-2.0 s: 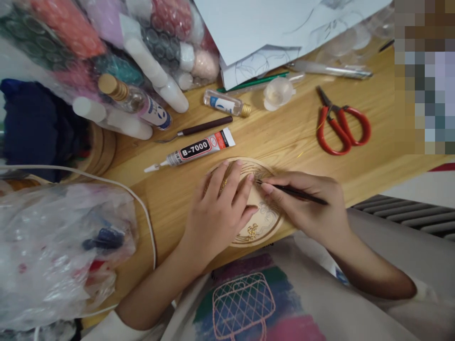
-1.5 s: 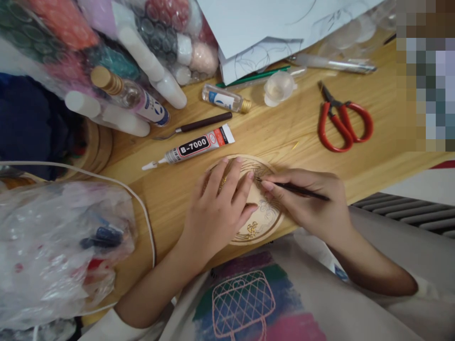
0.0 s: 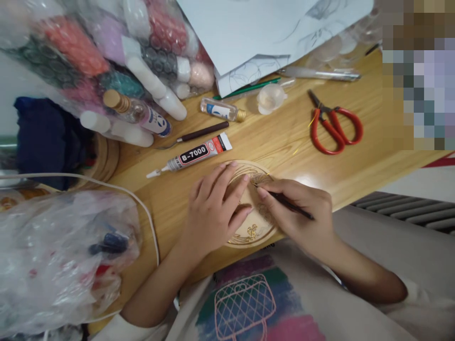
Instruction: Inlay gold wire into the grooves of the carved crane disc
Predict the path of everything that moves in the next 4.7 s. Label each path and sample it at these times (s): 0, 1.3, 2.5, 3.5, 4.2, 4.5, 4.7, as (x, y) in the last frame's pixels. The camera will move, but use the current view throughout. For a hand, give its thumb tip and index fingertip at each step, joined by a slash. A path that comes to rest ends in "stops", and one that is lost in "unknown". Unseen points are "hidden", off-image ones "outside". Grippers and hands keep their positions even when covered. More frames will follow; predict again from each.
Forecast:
black tweezers: (284, 201) (284, 201) (285, 181) (307, 186) (288, 199) (287, 204) (287, 209)
carved wooden crane disc: (242, 204) (251, 216) stops
left hand: (250, 204)/(249, 178) (242, 213)/(242, 188) (243, 215)/(243, 189) stops
right hand: (261, 193)/(255, 193) (260, 203)/(251, 201) (263, 196)/(255, 195) (268, 193)/(266, 190) (258, 198)/(253, 197) (259, 198)/(254, 200) (259, 199)/(253, 201)

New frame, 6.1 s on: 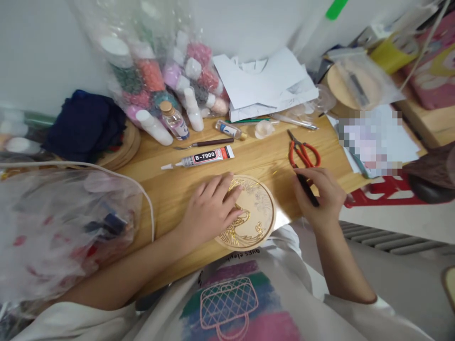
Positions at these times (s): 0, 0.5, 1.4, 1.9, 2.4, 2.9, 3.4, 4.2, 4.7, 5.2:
black tweezers: (306, 188) (286, 170) stops
red-handled scissors: (301, 151) (301, 152) (316, 161) (334, 162) (270, 179) (268, 181) (286, 172) (286, 169) (278, 175) (271, 180)
right hand: (294, 179)/(289, 172) (302, 163)/(296, 156) (313, 172)/(322, 166) (334, 174)/(339, 162) (262, 192)/(256, 184) (256, 192)/(258, 187) (278, 176)/(278, 173) (282, 173)/(279, 171) unknown

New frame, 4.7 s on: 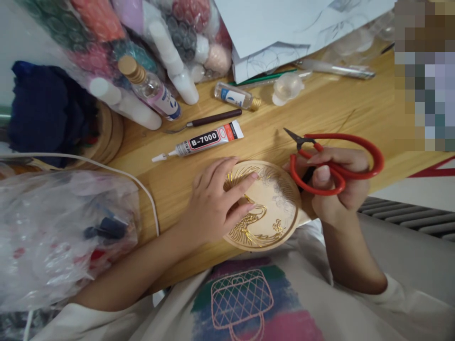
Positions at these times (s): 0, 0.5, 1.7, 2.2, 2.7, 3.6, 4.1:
red-handled scissors: (311, 161) (298, 168) (295, 171) stops

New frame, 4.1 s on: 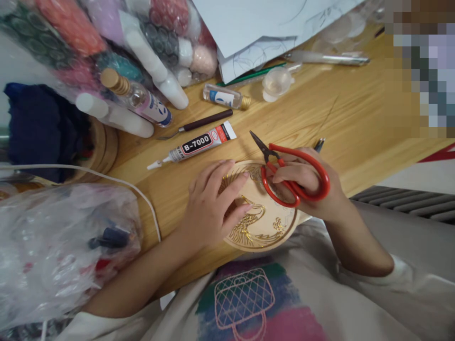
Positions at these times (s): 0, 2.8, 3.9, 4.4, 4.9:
red-handled scissors: (288, 170) (301, 202) (256, 149) (246, 134) (257, 141)
carved wooden crane disc: (258, 206) (257, 204) (243, 181) (242, 178) (238, 183)
left hand: (246, 202)/(246, 177) (252, 204)/(250, 177) (238, 181)/(229, 160) (234, 176)/(228, 157) (225, 176)/(221, 151)
right hand: (269, 179)/(270, 183) (283, 231)/(265, 202) (241, 128)/(249, 163) (223, 96)/(237, 141) (245, 94)/(244, 148)

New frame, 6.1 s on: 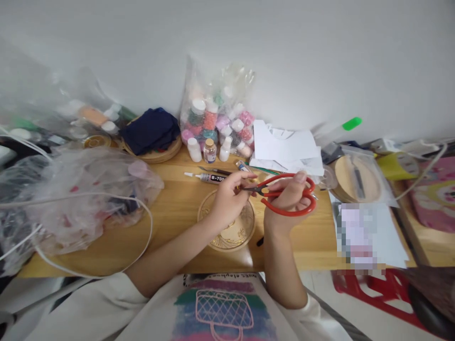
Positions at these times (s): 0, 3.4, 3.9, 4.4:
red-handled scissors: (283, 193) (277, 216) hidden hidden
thin gold wire: (243, 188) (238, 200) (239, 203) (239, 203)
left hand: (249, 194)/(257, 178) (257, 195)/(258, 195) (255, 196)/(259, 198) (251, 198)/(262, 200)
right hand: (300, 171)/(269, 191) (303, 196)/(263, 205) unknown

